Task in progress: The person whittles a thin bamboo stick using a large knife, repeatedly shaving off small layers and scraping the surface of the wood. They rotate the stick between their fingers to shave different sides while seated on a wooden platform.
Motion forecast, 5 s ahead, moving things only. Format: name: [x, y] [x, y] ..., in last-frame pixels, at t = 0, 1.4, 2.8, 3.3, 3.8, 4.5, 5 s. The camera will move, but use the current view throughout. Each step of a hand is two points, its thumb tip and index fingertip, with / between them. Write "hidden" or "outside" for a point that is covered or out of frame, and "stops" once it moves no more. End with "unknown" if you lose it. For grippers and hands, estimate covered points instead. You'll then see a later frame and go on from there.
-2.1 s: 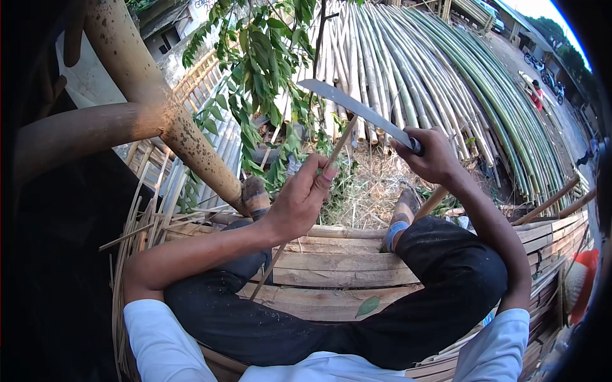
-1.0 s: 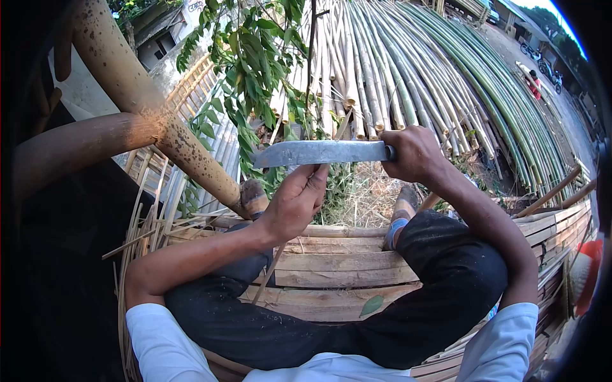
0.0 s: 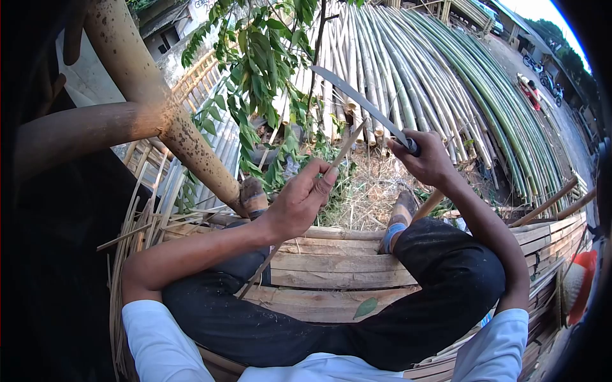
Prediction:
large steel knife with black handle: [368, 106] [379, 94] [311, 161] [326, 149] [405, 105] [301, 166] [324, 140]
left hand: [334, 172]/[332, 183] [330, 179]/[327, 199] [327, 169]/[330, 185] [325, 163]/[330, 176] [320, 165]/[325, 183] [323, 167]/[332, 180] [322, 166]/[325, 181]
right hand: [393, 142]/[402, 150] [407, 134]/[411, 143] [385, 164]/[387, 158] [395, 155]/[398, 152] [426, 135]/[437, 152] [372, 172]/[380, 162] [391, 155]/[396, 152]

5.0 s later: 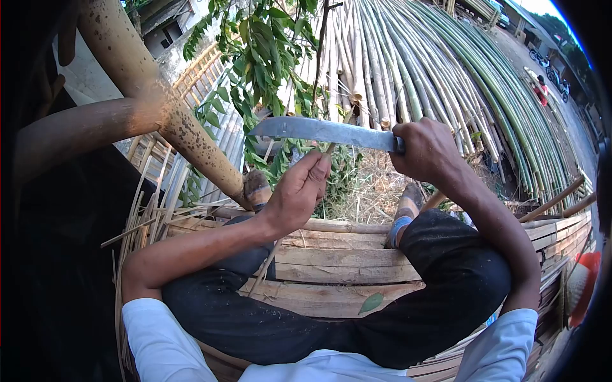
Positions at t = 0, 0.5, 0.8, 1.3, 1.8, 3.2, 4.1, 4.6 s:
large steel knife with black handle: [329, 132] [391, 94] [316, 137] [375, 62] [377, 80] [434, 82] [309, 154] [325, 144]
thin bamboo stick: [300, 199] [299, 199] [308, 191] [322, 207] [327, 174] [325, 189] [319, 187] [314, 182]
left hand: [327, 160]/[330, 175] [318, 146]/[326, 163] [320, 145]/[325, 164] [343, 165]/[349, 184] [333, 161]/[335, 184] [336, 168]/[325, 200] [341, 167]/[343, 176] [339, 159]/[344, 169]
right hand: [399, 148]/[405, 145] [404, 134]/[414, 145] [375, 154]/[386, 148] [354, 124]/[359, 134] [376, 128]/[381, 133] [429, 113]/[439, 132] [384, 159]/[389, 157] [394, 151]/[398, 150]

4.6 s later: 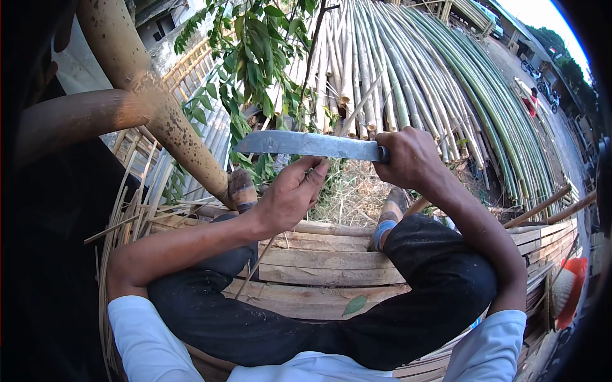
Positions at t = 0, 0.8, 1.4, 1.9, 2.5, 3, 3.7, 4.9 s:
large steel knife with black handle: [314, 145] [450, 98] [295, 158] [317, 144] [435, 89] [289, 157] [346, 105] [300, 151]
left hand: [328, 162]/[332, 171] [318, 159]/[318, 178] [325, 167]/[325, 185] [322, 164]/[320, 169] [326, 164]/[324, 180] [328, 169]/[330, 180] [323, 167]/[320, 184] [324, 163]/[329, 174]
right hand: [382, 156]/[386, 154] [432, 120]/[433, 139] [367, 167]/[372, 160] [385, 156]/[388, 153] [419, 119]/[422, 137] [360, 164]/[364, 159] [391, 140]/[396, 143] [372, 160]/[372, 154]

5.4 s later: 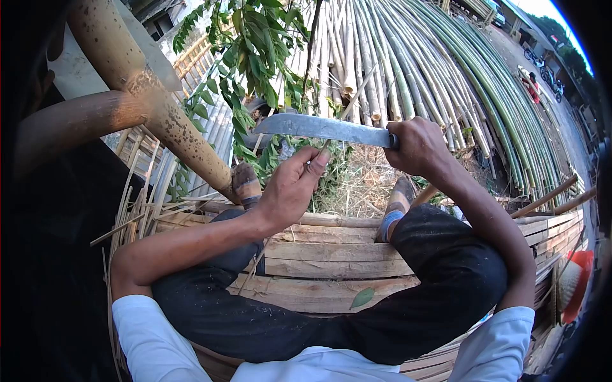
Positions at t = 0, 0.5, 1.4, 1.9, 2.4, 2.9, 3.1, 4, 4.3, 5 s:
large steel knife with black handle: [327, 129] [441, 100] [301, 143] [344, 116] [446, 110] [310, 142] [308, 140] [353, 116] [437, 106] [301, 150]
left hand: [324, 155]/[325, 171] [320, 151]/[320, 170] [330, 158]/[333, 167] [325, 159]/[323, 176] [325, 154]/[324, 175] [320, 152]/[322, 174] [323, 157]/[324, 176] [318, 156]/[313, 180] [325, 158]/[320, 184] [317, 154]/[317, 177]
right hand: [394, 144]/[395, 142] [428, 120]/[427, 135] [377, 155]/[378, 149] [399, 144]/[402, 144] [429, 122]/[434, 135] [374, 152]/[379, 146] [380, 152]/[385, 149] [407, 141]/[410, 141] [429, 125]/[434, 143] [347, 164]/[378, 152]

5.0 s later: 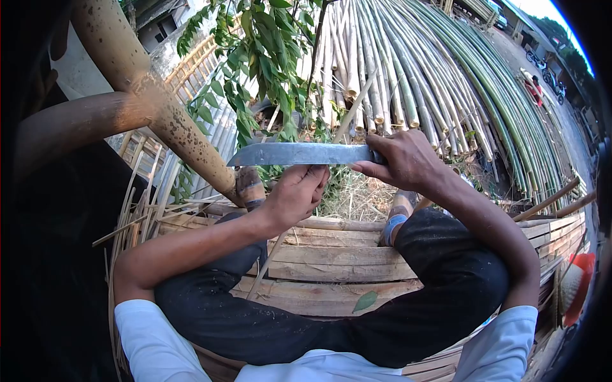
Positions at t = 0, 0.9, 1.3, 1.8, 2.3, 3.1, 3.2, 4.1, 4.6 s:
large steel knife with black handle: [306, 154] [449, 104] [338, 125] [309, 147] [345, 132] [306, 144] [302, 148] [332, 136] [360, 105]
left hand: [323, 158]/[322, 181] [326, 163]/[321, 189] [316, 148]/[319, 170] [320, 152]/[320, 175] [319, 151]/[316, 175] [325, 155]/[328, 173] [326, 157]/[329, 174] stops
right hand: [352, 169]/[382, 157] [455, 107]/[444, 139] [380, 149]/[402, 147] [353, 165]/[386, 155] [383, 149]/[405, 146] [354, 162]/[382, 153] [352, 165]/[378, 153] [372, 157]/[400, 153] [391, 134]/[412, 145]

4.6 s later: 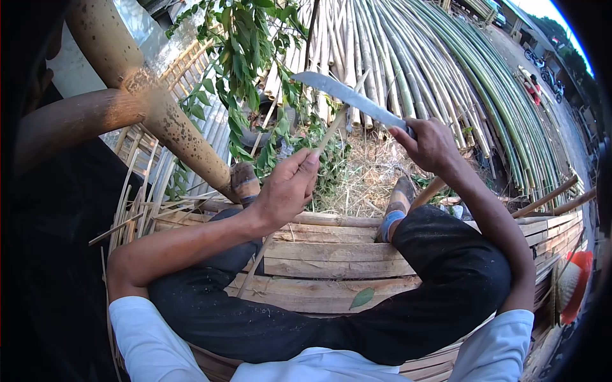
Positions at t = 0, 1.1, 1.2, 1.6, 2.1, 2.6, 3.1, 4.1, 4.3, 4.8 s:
large steel knife with black handle: [356, 99] [304, 149] [312, 138] [434, 91] [420, 76] [406, 15] outside [273, 93] [268, 111] [293, 113]
thin bamboo stick: [300, 183] [308, 185] [308, 184] [314, 187] [315, 160] [301, 112] [300, 97] [297, 129] [293, 148] [289, 164]
left hand: [317, 154]/[314, 177] [329, 163]/[331, 173] [327, 161]/[329, 172] [332, 169]/[327, 183] [320, 157]/[325, 168] [302, 118]/[318, 120] [305, 98]/[318, 94] [316, 119]/[317, 117] [315, 118]/[313, 137] [313, 126]/[317, 147]
right hand: [388, 129]/[409, 140] [356, 163]/[383, 147] [360, 156]/[388, 145] [432, 99]/[427, 132] [435, 93]/[409, 128] [434, 51]/[385, 103] [428, 52]/[378, 102] [351, 126]/[378, 119] [343, 141]/[380, 120] [355, 136]/[394, 118]

